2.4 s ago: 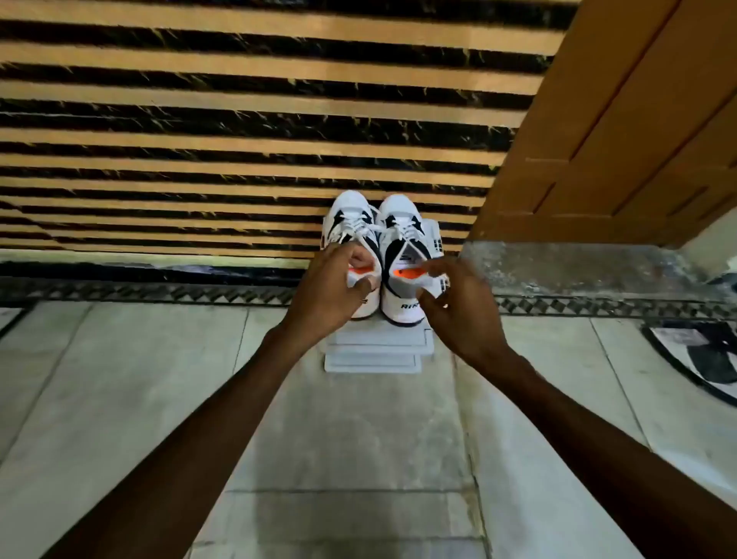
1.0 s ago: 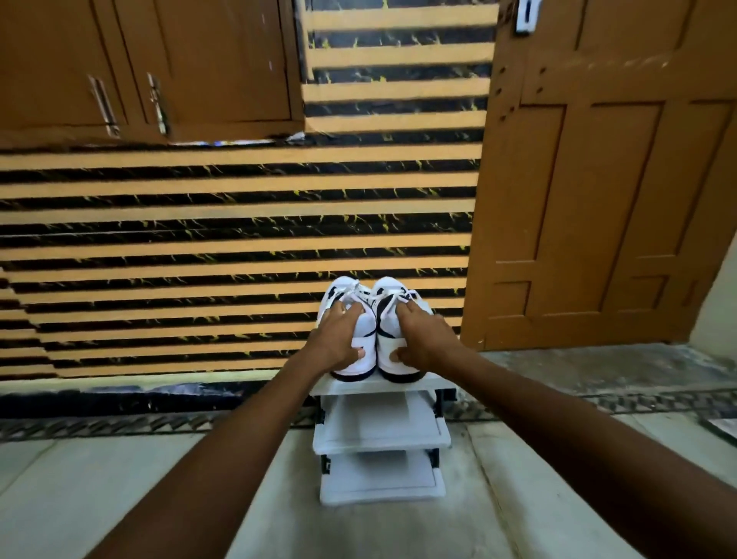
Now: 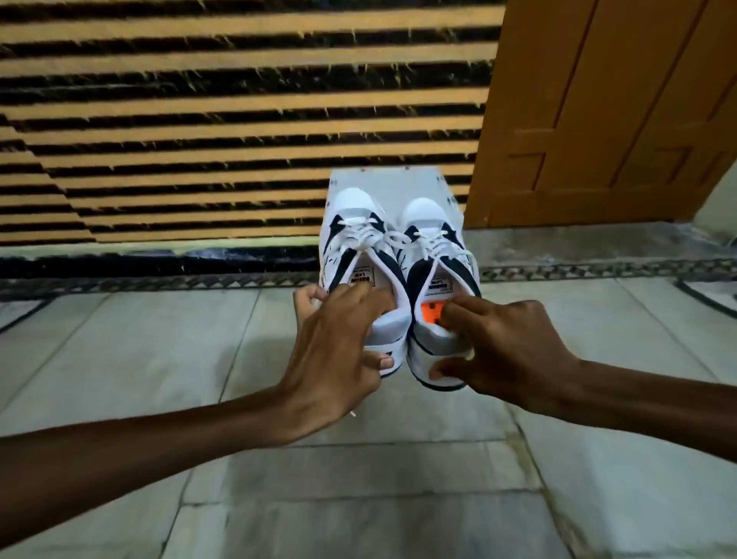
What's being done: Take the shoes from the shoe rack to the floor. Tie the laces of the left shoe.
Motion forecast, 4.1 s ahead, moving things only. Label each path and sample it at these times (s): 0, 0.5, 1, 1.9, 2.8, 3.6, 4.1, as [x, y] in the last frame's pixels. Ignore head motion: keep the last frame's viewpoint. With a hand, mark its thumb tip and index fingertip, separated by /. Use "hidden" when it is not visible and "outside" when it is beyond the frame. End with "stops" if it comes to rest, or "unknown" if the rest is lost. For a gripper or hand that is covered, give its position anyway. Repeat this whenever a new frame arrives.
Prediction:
white and black sneaker: [362, 267] [371, 401] [376, 400] [374, 391] stops
white and black sneaker: [438, 282] [436, 418] [430, 409] [427, 399] stops
left hand: [371, 366]/[393, 324] [398, 488]/[399, 439] [396, 469]/[398, 429] [362, 383]/[355, 383] [350, 267]/[351, 278] [374, 379]/[376, 376] [375, 304]/[369, 303]
right hand: [442, 378]/[452, 330] [441, 493]/[440, 437] [438, 466]/[421, 425] [397, 381]/[392, 370] [394, 313]/[389, 325] [391, 374]/[389, 368] [384, 342]/[376, 348]

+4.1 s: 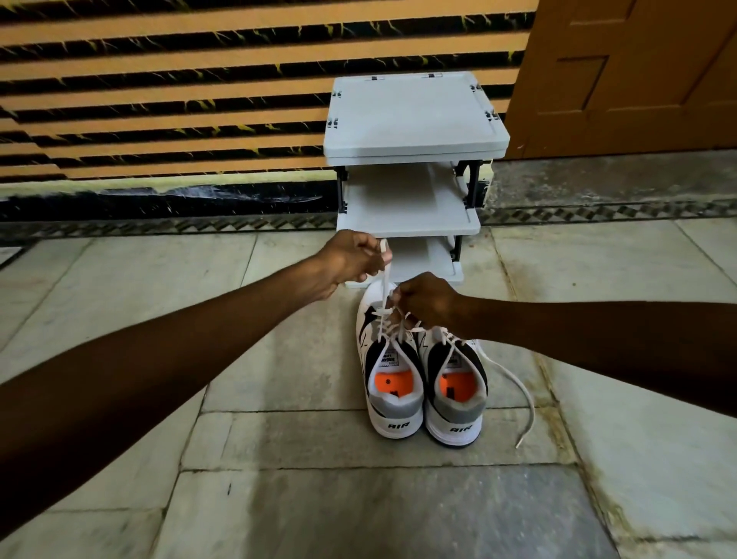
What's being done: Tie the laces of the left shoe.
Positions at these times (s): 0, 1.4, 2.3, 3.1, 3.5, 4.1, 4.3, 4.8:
left hand: [391, 257]/[384, 256] [388, 329]/[397, 318] [385, 317]/[390, 301] [385, 324]/[385, 316] [360, 314]/[354, 330] [326, 347]/[314, 344] [365, 333]/[362, 330] [379, 339]/[370, 343]
right hand: [402, 302]/[391, 310] [403, 306]/[402, 309] [395, 302]/[398, 305] [407, 313]/[406, 317] [433, 316]/[434, 333] [441, 320]/[449, 306] [408, 328]/[401, 307] [406, 335]/[404, 336]

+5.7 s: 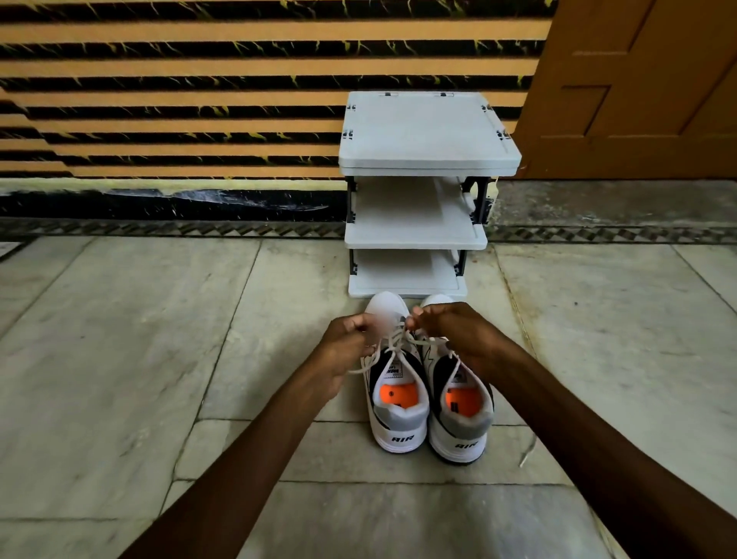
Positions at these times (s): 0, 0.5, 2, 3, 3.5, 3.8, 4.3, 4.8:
left hand: [384, 325]/[393, 325] [396, 319]/[396, 318] [399, 340]/[407, 313] [389, 349]/[393, 317] [386, 348]/[387, 313] [380, 340]/[392, 329] [374, 345]/[390, 338] [376, 336]/[371, 339]
right hand: [413, 314]/[407, 325] [413, 311]/[404, 315] [404, 336]/[401, 329] [393, 345]/[397, 316] [394, 347]/[382, 322] [396, 346]/[381, 321] [404, 352]/[374, 324] [410, 361]/[401, 348]

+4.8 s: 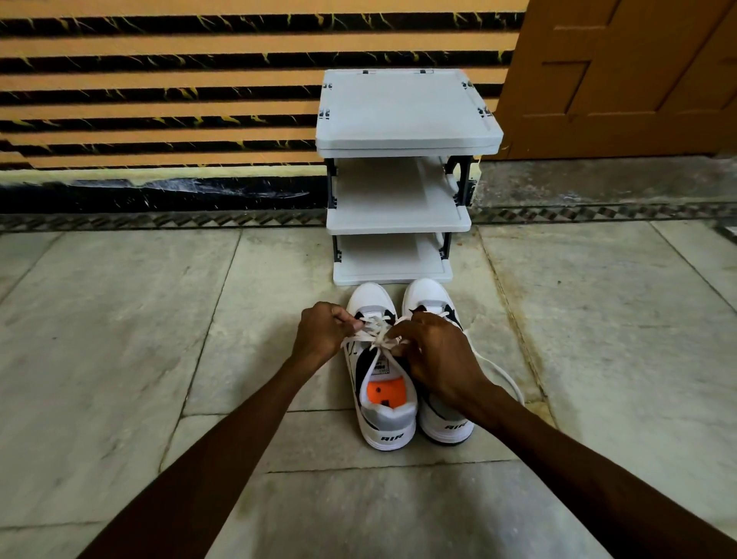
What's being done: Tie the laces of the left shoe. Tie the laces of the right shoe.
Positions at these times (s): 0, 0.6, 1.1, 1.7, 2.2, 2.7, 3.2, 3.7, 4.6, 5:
left hand: [361, 323]/[356, 326] [368, 318]/[359, 331] [361, 320]/[354, 326] [360, 319]/[348, 321] [356, 318]/[344, 321] [367, 315]/[362, 318] [408, 342]/[401, 329] [403, 345]/[393, 330] [404, 337]/[405, 327] [426, 333]/[418, 360]
right hand: [397, 346]/[387, 334] [384, 312]/[387, 327] [378, 320]/[386, 337] [383, 323]/[388, 341] [384, 329]/[392, 345] [400, 328]/[396, 336] [424, 345]/[430, 321] [423, 346]/[428, 326] [455, 331]/[466, 335] [443, 340]/[451, 354]

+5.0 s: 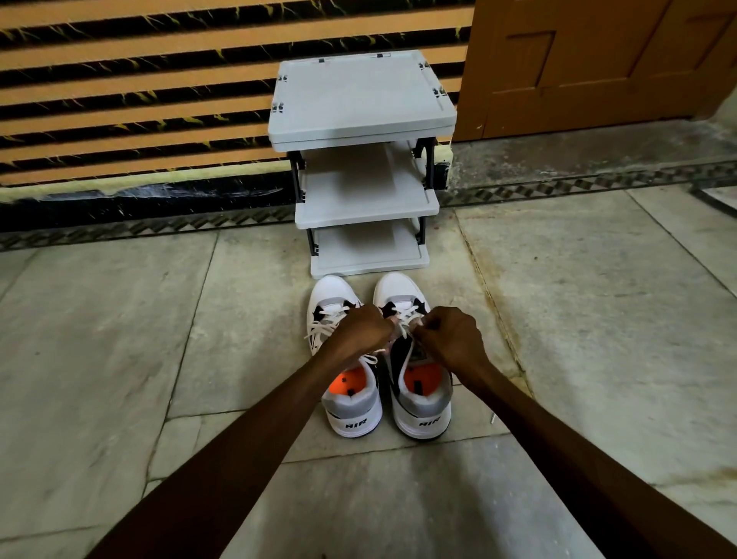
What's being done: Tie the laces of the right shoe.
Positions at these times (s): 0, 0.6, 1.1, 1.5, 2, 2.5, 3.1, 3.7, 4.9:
white and black sneaker: [343, 357] [343, 357] [343, 357] [343, 356] [334, 337] stops
left hand: [398, 319]/[391, 346] [398, 328]/[396, 331] [387, 328]/[386, 316] [367, 337]/[355, 314] [358, 322]/[348, 302] [415, 322]/[392, 343] [404, 310]/[404, 312] [386, 265]/[397, 281] [400, 309]/[399, 312]
right hand: [415, 324]/[424, 338] [414, 316]/[417, 333] [418, 314]/[420, 331] [410, 318]/[419, 332] [414, 316]/[423, 333] [428, 313]/[417, 324] [423, 306]/[415, 318] [389, 309]/[396, 328] [420, 282]/[422, 301]

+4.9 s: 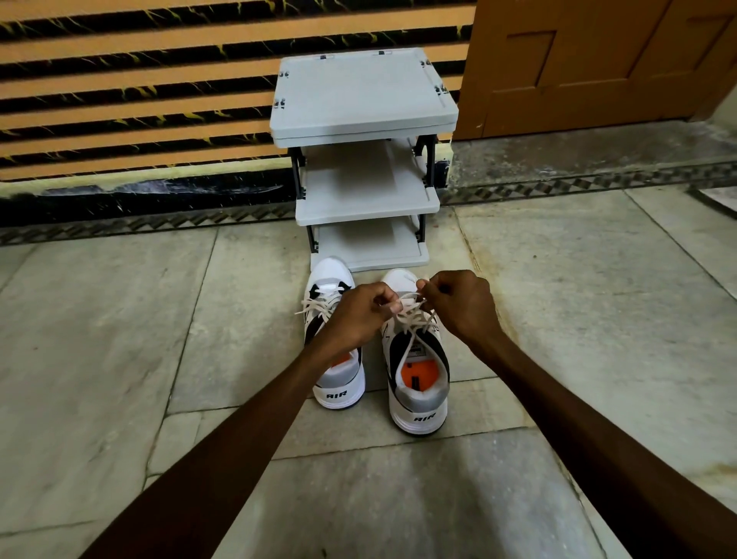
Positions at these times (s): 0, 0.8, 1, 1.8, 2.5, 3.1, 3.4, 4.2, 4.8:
left hand: [400, 305]/[400, 308] [417, 318]/[415, 315] [416, 314]/[399, 295] [412, 313]/[394, 312] [361, 293]/[357, 285] [409, 329]/[410, 324] [407, 329]/[399, 330] [395, 323]/[394, 316] [403, 279]/[408, 294]
right hand: [421, 278]/[422, 297] [414, 286]/[418, 290] [409, 292]/[411, 291] [418, 286]/[418, 297] [443, 290]/[435, 300] [431, 307]/[438, 291] [421, 332]/[419, 325] [425, 335]/[431, 331] [425, 286]/[419, 306]

